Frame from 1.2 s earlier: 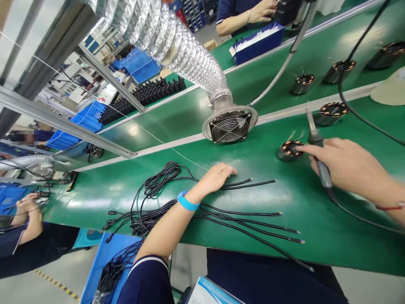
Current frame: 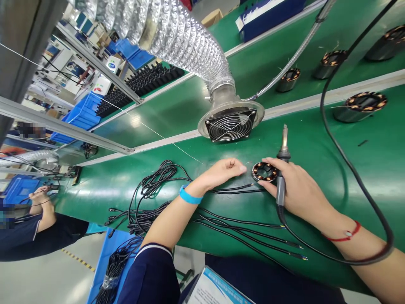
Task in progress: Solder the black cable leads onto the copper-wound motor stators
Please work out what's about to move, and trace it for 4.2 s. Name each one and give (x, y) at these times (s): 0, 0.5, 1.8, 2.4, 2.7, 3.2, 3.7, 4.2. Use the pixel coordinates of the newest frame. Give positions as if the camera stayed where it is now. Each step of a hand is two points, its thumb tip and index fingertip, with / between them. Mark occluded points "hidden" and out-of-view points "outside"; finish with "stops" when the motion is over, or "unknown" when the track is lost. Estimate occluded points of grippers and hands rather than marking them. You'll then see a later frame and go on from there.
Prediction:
soldering iron: (282, 173) (282, 172) (301, 187) (283, 184) (281, 185) (326, 181) (322, 188) (313, 187)
black cable: (182, 168) (184, 167) (182, 174) (180, 172) (180, 173) (182, 171) (192, 168) (196, 168)
left hand: (251, 167)/(244, 171) (249, 169)/(249, 175) (253, 188)/(251, 189) (243, 176)/(251, 186) (249, 181)/(241, 194) (254, 169)/(252, 172) (252, 167)/(249, 172) (252, 166)/(249, 171)
right hand: (260, 179)/(261, 161) (259, 179)/(261, 161) (269, 183)/(274, 164) (255, 182)/(261, 164) (255, 185)/(260, 164) (293, 171)/(292, 150) (301, 181)/(298, 175) (295, 181)/(292, 174)

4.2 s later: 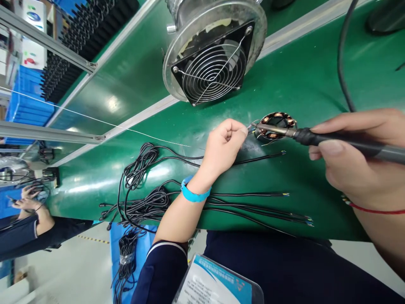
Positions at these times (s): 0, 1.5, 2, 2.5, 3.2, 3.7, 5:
soldering iron: (339, 142) (290, 134) (291, 137) (293, 140) (292, 129) (282, 138) (363, 179)
copper-wound motor stator: (276, 127) (263, 129) (266, 129) (269, 130) (270, 125) hidden (273, 129)
black cable: (168, 148) (159, 149) (161, 152) (163, 154) (162, 155) (165, 157) (165, 153)
right hand: (310, 138)/(304, 129) (266, 135)/(263, 108) unknown

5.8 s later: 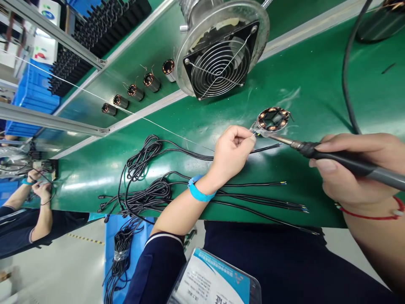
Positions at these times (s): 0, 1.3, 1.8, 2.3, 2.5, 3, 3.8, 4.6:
soldering iron: (345, 160) (294, 126) (300, 123) (289, 132) (292, 133) (301, 130) (344, 177) (339, 176)
left hand: (254, 137)/(251, 140) (254, 135)/(249, 138) (249, 131)/(249, 134) (253, 132)/(259, 133) (257, 136)/(263, 132) (251, 137)/(254, 141) (254, 141)/(256, 144) (251, 139)/(254, 143)
right hand: (310, 156)/(312, 148) (266, 129)/(260, 102) (266, 129)/(275, 99) (260, 134)/(265, 109) (261, 134)/(268, 107) (275, 127)/(271, 102) (305, 171)/(311, 165) (308, 172)/(311, 165)

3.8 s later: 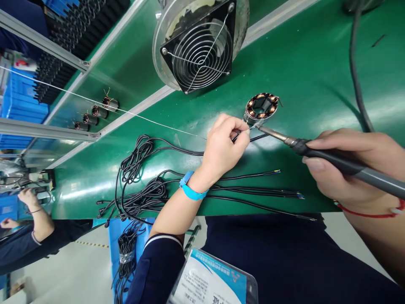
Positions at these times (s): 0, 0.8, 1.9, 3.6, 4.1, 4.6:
soldering iron: (335, 159) (330, 158) (296, 110) hidden (329, 102) (292, 112)
right hand: (296, 157)/(302, 150) (299, 157)/(301, 150) (263, 126)/(259, 90) unknown

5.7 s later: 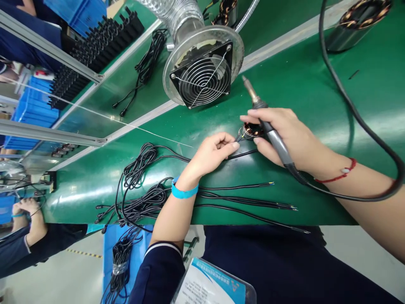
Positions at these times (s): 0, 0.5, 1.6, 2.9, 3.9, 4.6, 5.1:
soldering iron: (271, 133) (276, 137) (293, 126) hidden (262, 138) (264, 141) (271, 136)
copper-wound motor stator: (252, 129) (259, 140) (221, 128) (178, 115) stops
copper-wound motor stator: (358, 25) (358, 25) (358, 25) (358, 25) (238, 140) (243, 139) (247, 135)
black cable: (168, 148) (168, 149) (160, 146) stops
black cable: (170, 156) (170, 156) (170, 156) (187, 160) (170, 157) stops
left hand: (242, 144)/(233, 148) (241, 136)/(239, 139) (194, 119)/(197, 121) (251, 156)/(249, 162) (220, 141)/(221, 146) (236, 144)/(231, 150) (242, 150)/(242, 156)
right hand: (258, 138)/(246, 116) (254, 144)/(245, 123) (262, 128)/(262, 99) unknown

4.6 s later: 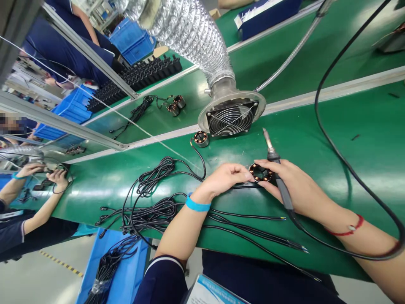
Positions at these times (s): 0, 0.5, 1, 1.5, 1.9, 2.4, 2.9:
soldering iron: (278, 177) (285, 174) (328, 169) (331, 180) (313, 184) (306, 185) (334, 194)
copper-wound motor stator: (261, 172) (265, 170) (276, 167) stops
left hand: (253, 175)/(248, 179) (258, 181)/(257, 187) (260, 190)/(253, 189) (269, 189)/(247, 181) (266, 176)/(255, 193) (273, 187)/(266, 199) (255, 167)/(254, 169)
right hand: (259, 179)/(254, 164) (264, 175)/(262, 158) (292, 167)/(294, 147) (286, 176)/(301, 154) (270, 180)/(282, 156) (272, 186)/(278, 165) (294, 177)/(298, 153)

